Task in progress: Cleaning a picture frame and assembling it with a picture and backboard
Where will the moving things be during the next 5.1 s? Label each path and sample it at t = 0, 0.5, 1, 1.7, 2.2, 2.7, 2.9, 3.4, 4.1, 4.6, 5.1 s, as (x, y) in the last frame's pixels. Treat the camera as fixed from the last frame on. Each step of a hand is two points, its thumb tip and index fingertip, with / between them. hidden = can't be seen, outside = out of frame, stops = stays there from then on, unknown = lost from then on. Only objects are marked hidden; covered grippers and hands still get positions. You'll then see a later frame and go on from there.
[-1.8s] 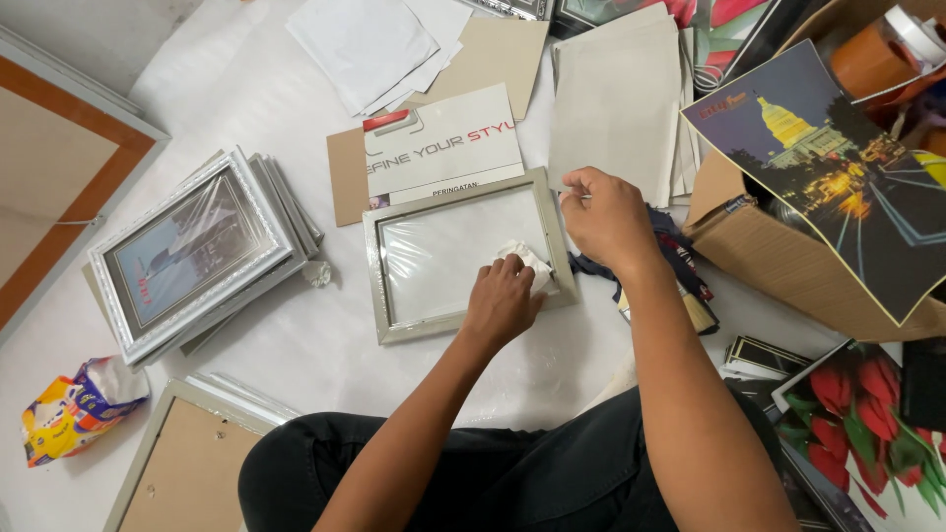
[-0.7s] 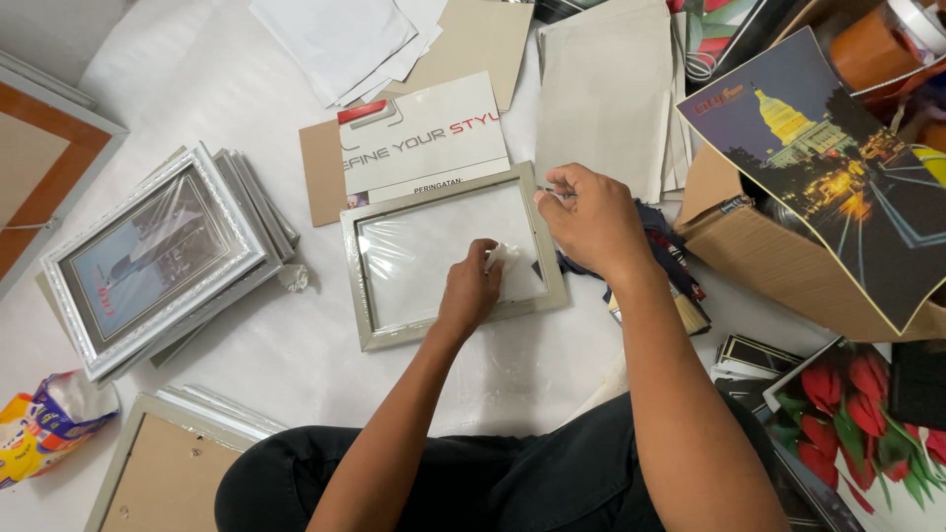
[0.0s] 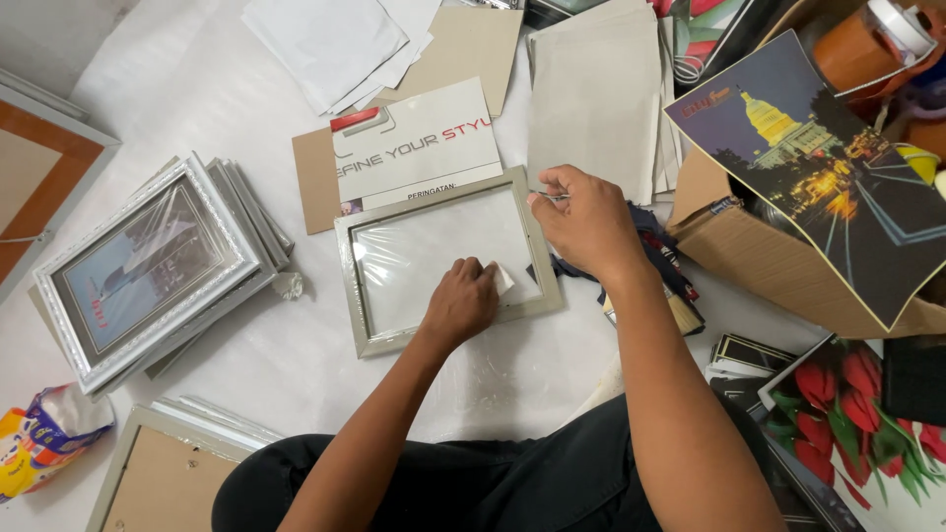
crumpled white tissue: (501, 279) (513, 285) (506, 211) (516, 280) (467, 204) (474, 301) (473, 292) (442, 217) (446, 272) (431, 246) (425, 293)
left hand: (491, 289)/(495, 270) (506, 295)/(512, 289) (516, 240)/(501, 207) (556, 317)/(519, 293) (516, 228)/(467, 209) (513, 331)/(478, 304) (507, 323)/(477, 295) (476, 246)/(448, 221) (475, 294)/(448, 274) (463, 272)/(435, 250) (461, 313)/(430, 294)
right hand: (536, 200)/(545, 185) (538, 203)/(547, 187) (540, 202)/(547, 185) (537, 215)/(543, 200) (526, 216)/(526, 199) (515, 290)/(515, 281) (517, 293)/(518, 285) (509, 299)/(521, 297) (514, 297)/(514, 292) stops

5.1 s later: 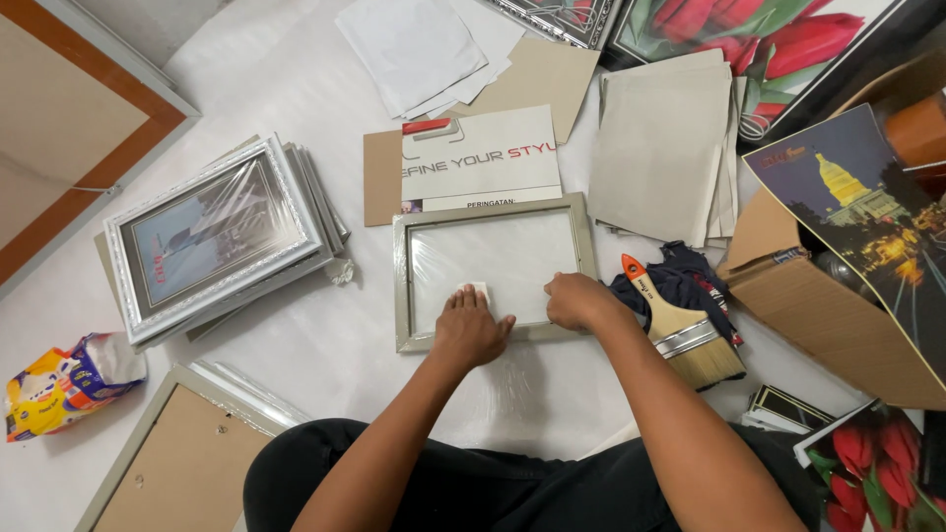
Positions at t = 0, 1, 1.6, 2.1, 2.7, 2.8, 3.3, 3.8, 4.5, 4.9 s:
crumpled white tissue: (475, 291) (458, 307) (448, 252) (435, 285) (431, 259) (435, 280) (434, 304) (552, 293) (466, 297) (430, 299)
left hand: (509, 315)/(477, 294) (505, 341)/(463, 310) (492, 280)/(447, 255) (487, 306)/(438, 285) (484, 286)/(435, 261) (488, 313)/(439, 281) (500, 335)/(439, 305) (627, 351)/(565, 295) (541, 322)/(473, 301) (502, 309)/(433, 299)
right hand: (559, 302)/(557, 303) (554, 297)/(557, 302) (553, 297)/(558, 303) (551, 298)/(556, 300) (553, 296)/(559, 300) (556, 294)/(560, 297) (557, 294)/(559, 290) (569, 264)/(564, 251) stops

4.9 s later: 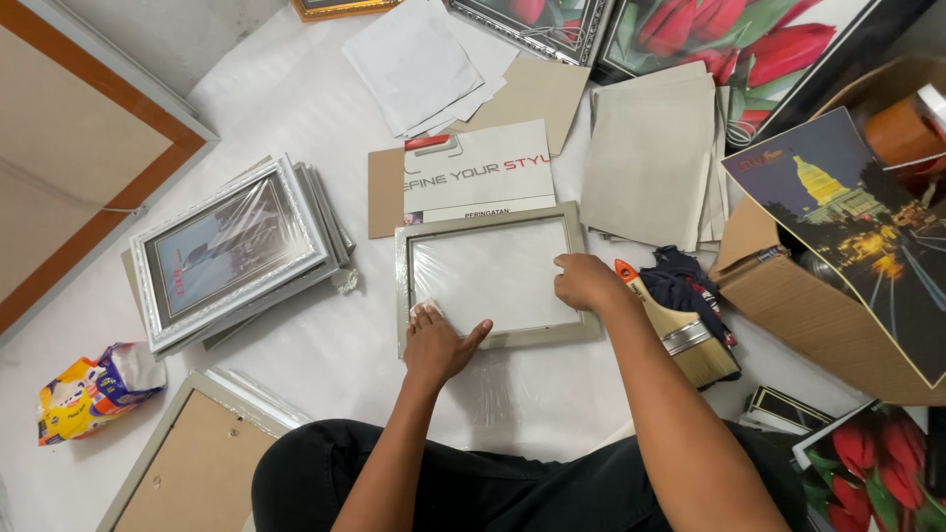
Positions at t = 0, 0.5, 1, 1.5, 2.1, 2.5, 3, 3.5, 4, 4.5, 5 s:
crumpled white tissue: (426, 309) (542, 298) (473, 297) (425, 295) (544, 278) (432, 276) (471, 267) (519, 253) (414, 257) (532, 245) (450, 243)
left hand: (493, 318)/(429, 311) (608, 349)/(554, 302) (521, 314)/(477, 300) (485, 298)/(432, 294) (585, 313)/(555, 283) (478, 291)/(436, 278) (522, 295)/(476, 271) (554, 303)/(522, 257) (467, 276)/(419, 264) (564, 293)/(539, 249) (505, 278)/(452, 249)

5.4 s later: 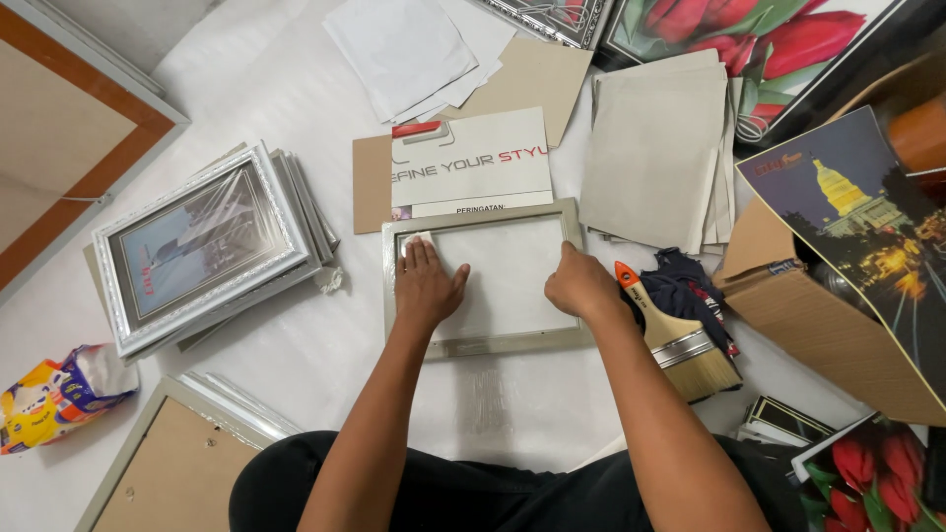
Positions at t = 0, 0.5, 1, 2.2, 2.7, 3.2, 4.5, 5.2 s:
crumpled white tissue: (418, 241) (548, 232) (548, 282) (414, 287) (410, 237) (421, 314) (452, 303) (439, 245)
left hand: (469, 263)/(426, 246) (566, 281)/(556, 237) (573, 322)/(564, 292) (472, 306)/(423, 286) (467, 263)/(419, 239) (483, 353)/(435, 313) (418, 296)/(415, 283) (411, 296)/(418, 283)
right hand: (561, 279)/(571, 253) (572, 253)/(588, 225) (573, 250)/(587, 219) (548, 285)/(553, 267) (538, 300)/(548, 293) (548, 301)/(554, 284) (466, 306)/(450, 296) (443, 251)/(448, 248)

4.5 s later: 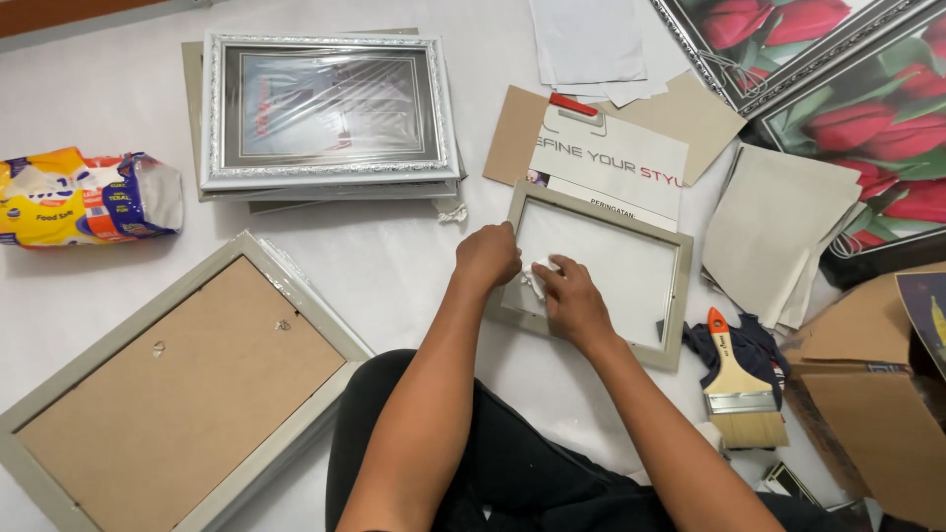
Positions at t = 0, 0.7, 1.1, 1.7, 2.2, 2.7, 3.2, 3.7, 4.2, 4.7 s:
crumpled white tissue: (535, 278) (536, 219) (533, 274) (553, 223) (553, 279) (564, 256) (569, 253) (573, 282) (592, 242) (580, 312)
left hand: (511, 257)/(503, 242) (508, 254)/(506, 244) (512, 248)/(511, 246) (515, 259)/(506, 230) (543, 267)/(534, 213) (549, 266)/(552, 251) (550, 276)/(550, 257) (553, 282)/(554, 257) (551, 275)/(553, 262) (571, 300)/(563, 257)
right hand: (551, 286)/(534, 270) (538, 226)/(541, 226) (535, 278)/(533, 280) (563, 228)/(561, 230) (557, 286)/(554, 288) (577, 257)/(571, 261) (580, 259)/(576, 261) (581, 288)/(577, 290) (602, 247)/(596, 252) (594, 320)/(585, 315)

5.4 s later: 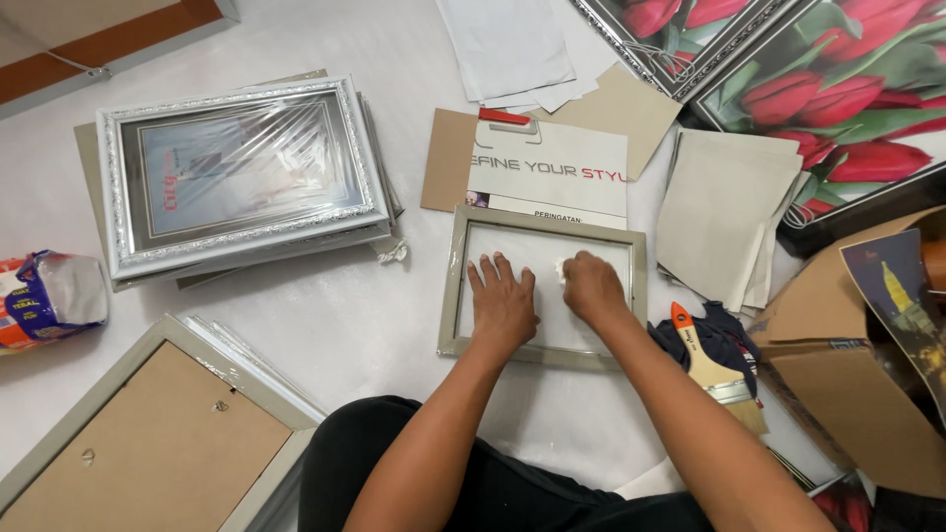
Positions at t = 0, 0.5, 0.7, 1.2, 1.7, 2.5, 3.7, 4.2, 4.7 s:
crumpled white tissue: (562, 270) (566, 317) (576, 262) (583, 289) (595, 304) (604, 336) (608, 343) (627, 318) (619, 347)
right hand: (576, 277)/(570, 279) (577, 325)/(572, 326) (588, 267)/(581, 270) (594, 294)/(588, 296) (605, 304)/(602, 310) (613, 342)/(608, 345) (618, 350)/(610, 352) (638, 326)/(631, 326) (629, 357)/(624, 358)

